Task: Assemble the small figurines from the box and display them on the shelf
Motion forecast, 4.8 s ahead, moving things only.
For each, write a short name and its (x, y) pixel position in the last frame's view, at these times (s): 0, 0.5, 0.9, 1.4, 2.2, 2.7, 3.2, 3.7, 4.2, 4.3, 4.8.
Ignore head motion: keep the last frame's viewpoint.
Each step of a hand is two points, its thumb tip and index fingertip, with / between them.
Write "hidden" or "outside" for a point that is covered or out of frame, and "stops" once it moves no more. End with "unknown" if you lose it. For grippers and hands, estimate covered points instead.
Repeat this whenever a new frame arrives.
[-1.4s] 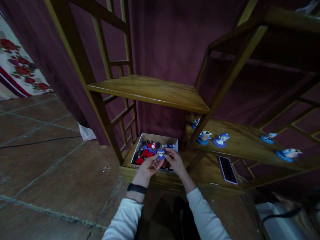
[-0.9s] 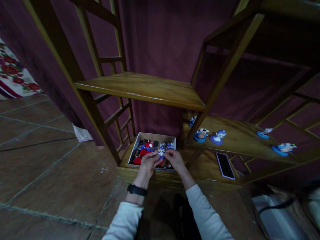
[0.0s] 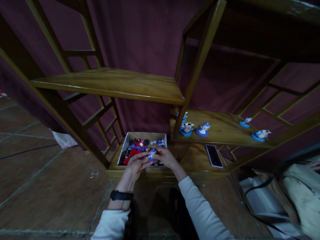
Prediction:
purple and white figurine on round base: (151, 155) (152, 153) (149, 152) (149, 153) (148, 151) (146, 152) (146, 154) (145, 153) (147, 153) (146, 154) (149, 152)
left hand: (148, 159)/(149, 154) (149, 155)/(149, 152) (147, 155)/(146, 153) (147, 155)/(145, 153) (146, 152)/(144, 148) (143, 150)/(141, 150) (145, 154)/(143, 154) (143, 156)/(141, 154) (144, 155)/(144, 153) stops
right hand: (152, 156)/(150, 155) (153, 154)/(151, 153) (153, 154)/(154, 154) (152, 154)/(151, 152) (151, 152)/(150, 149) (148, 153)/(146, 149) (147, 154)/(148, 156) (148, 152)/(149, 152) stops

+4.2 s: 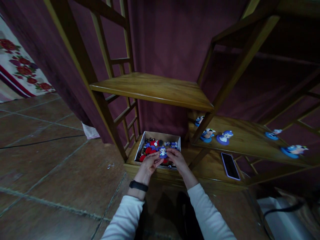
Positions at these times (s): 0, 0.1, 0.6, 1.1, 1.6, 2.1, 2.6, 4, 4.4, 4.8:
purple and white figurine on round base: (163, 153) (162, 153) (165, 152) (164, 150) (166, 151) (168, 151) (169, 152) (175, 191) stops
left hand: (160, 155)/(160, 153) (160, 154)/(160, 152) (162, 155)/(160, 151) (161, 153)/(161, 150) (165, 156)/(163, 151) (169, 157)/(164, 149) (169, 158)/(165, 153) (174, 200)/(171, 189) (180, 206)/(173, 193) (178, 202)/(173, 191)
right hand: (167, 153)/(166, 152) (166, 154)/(166, 151) (165, 157)/(164, 150) (167, 153)/(167, 151) (168, 156)/(169, 152) (169, 154)/(169, 147) (170, 155)/(169, 149) (182, 202)/(179, 190) (181, 209)/(180, 196) (181, 206)/(180, 194)

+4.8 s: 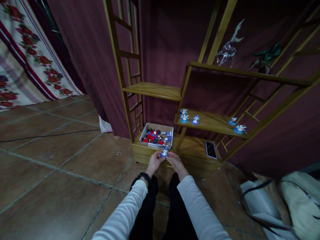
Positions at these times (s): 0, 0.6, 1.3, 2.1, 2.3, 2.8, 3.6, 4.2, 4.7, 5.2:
purple and white figurine on round base: (164, 153) (166, 153) (166, 153) (167, 152) (167, 153) (170, 154) (175, 154) (203, 136) (207, 117) (196, 109)
left hand: (166, 159)/(163, 154) (166, 159)/(166, 153) (167, 155)/(167, 153) (169, 157)/(165, 153) (170, 158)/(166, 154) (172, 159)/(169, 153) (176, 160)/(174, 155) (176, 158)/(174, 153) (175, 157)/(174, 154) (175, 159)/(175, 156)
right hand: (166, 157)/(166, 153) (170, 149)/(166, 151) (168, 153)/(167, 151) (170, 152)/(169, 151) (169, 153)/(169, 149) (172, 153)/(172, 149) (175, 156)/(175, 151) (205, 138)/(205, 132) (208, 116)/(208, 112) (196, 109)/(196, 106)

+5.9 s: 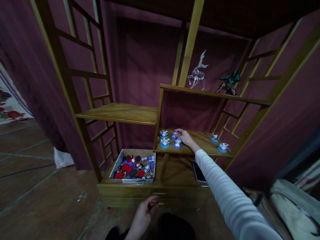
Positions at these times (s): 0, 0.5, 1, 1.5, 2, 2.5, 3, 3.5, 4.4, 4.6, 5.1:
small purple round base: hidden hidden hidden hidden hidden hidden hidden hidden (137, 162) (140, 161) (146, 163)
left hand: (159, 206)/(160, 199) (160, 206)/(160, 200) (159, 206)/(160, 199) (158, 206)/(160, 199) (133, 172)/(133, 169) (114, 164)/(111, 161) (111, 161)/(109, 158) (114, 161)/(113, 158) (134, 163)/(135, 158) (138, 165)/(139, 161) (139, 167)/(143, 163)
right hand: (175, 136)/(174, 131) (175, 136)/(174, 132) (175, 138)/(174, 132) (175, 139)/(174, 133) (184, 162)/(184, 158) (143, 165)/(140, 164) (136, 171)/(130, 166) (137, 172)/(131, 166) (138, 159)/(136, 162) (141, 160)/(140, 162) (143, 167)/(141, 162)

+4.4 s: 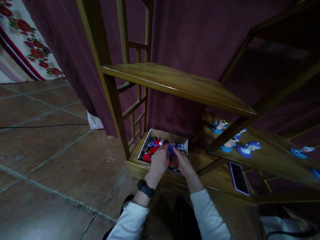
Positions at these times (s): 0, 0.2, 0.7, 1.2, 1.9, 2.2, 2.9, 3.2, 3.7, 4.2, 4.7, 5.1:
small purple round base: (171, 150) (176, 151) (181, 154) (178, 155) (174, 155) (173, 155) (182, 154) hidden hidden hidden hidden hidden
larger purple round base: hidden hidden (163, 152) (163, 152) (163, 152) (163, 152) (160, 150) (155, 146) (154, 145) (153, 145) (158, 147) (160, 149)
left hand: (169, 152)/(171, 146) (174, 156)/(175, 151) (175, 158)/(179, 154) (174, 163)/(177, 158) (175, 162)/(179, 158) (172, 158)/(174, 154) (162, 150)/(160, 148) (157, 146)/(155, 145) (156, 145)/(153, 145) (155, 144)/(153, 143) (161, 147)/(158, 147) unknown
right hand: (174, 148)/(170, 149) (178, 151)/(174, 151) (177, 157)/(175, 151) (180, 162)/(173, 155) (178, 161)/(171, 153) (177, 158)/(172, 150) (187, 153)/(182, 149) (180, 153)/(177, 151) (175, 153)/(173, 153) (175, 160)/(171, 156) (174, 162)/(170, 157) (178, 152)/(175, 150)

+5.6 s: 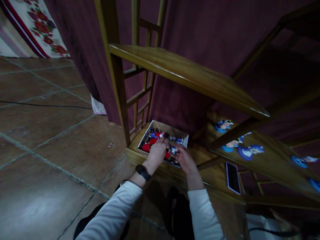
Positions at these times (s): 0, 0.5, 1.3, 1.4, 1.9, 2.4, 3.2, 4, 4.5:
small purple and white figurine: (174, 151) (178, 161) (177, 160) (178, 160) (178, 155) (179, 153) (180, 151) (181, 147) (181, 147)
left hand: (165, 147)/(169, 144) (175, 156)/(177, 155) (174, 155)/(176, 154) (174, 155)/(176, 155) (172, 150)/(173, 150) (171, 148)/(170, 147) (171, 148)/(170, 147) (171, 146)/(170, 148) (171, 145)/(171, 147)
right hand: (178, 147)/(177, 146) (179, 157)/(179, 156) (177, 154)/(177, 153) (178, 154)/(177, 153) (180, 150)/(180, 149) (182, 147)/(181, 147) (183, 146)/(182, 147) (185, 145)/(183, 145) (185, 146)/(184, 143)

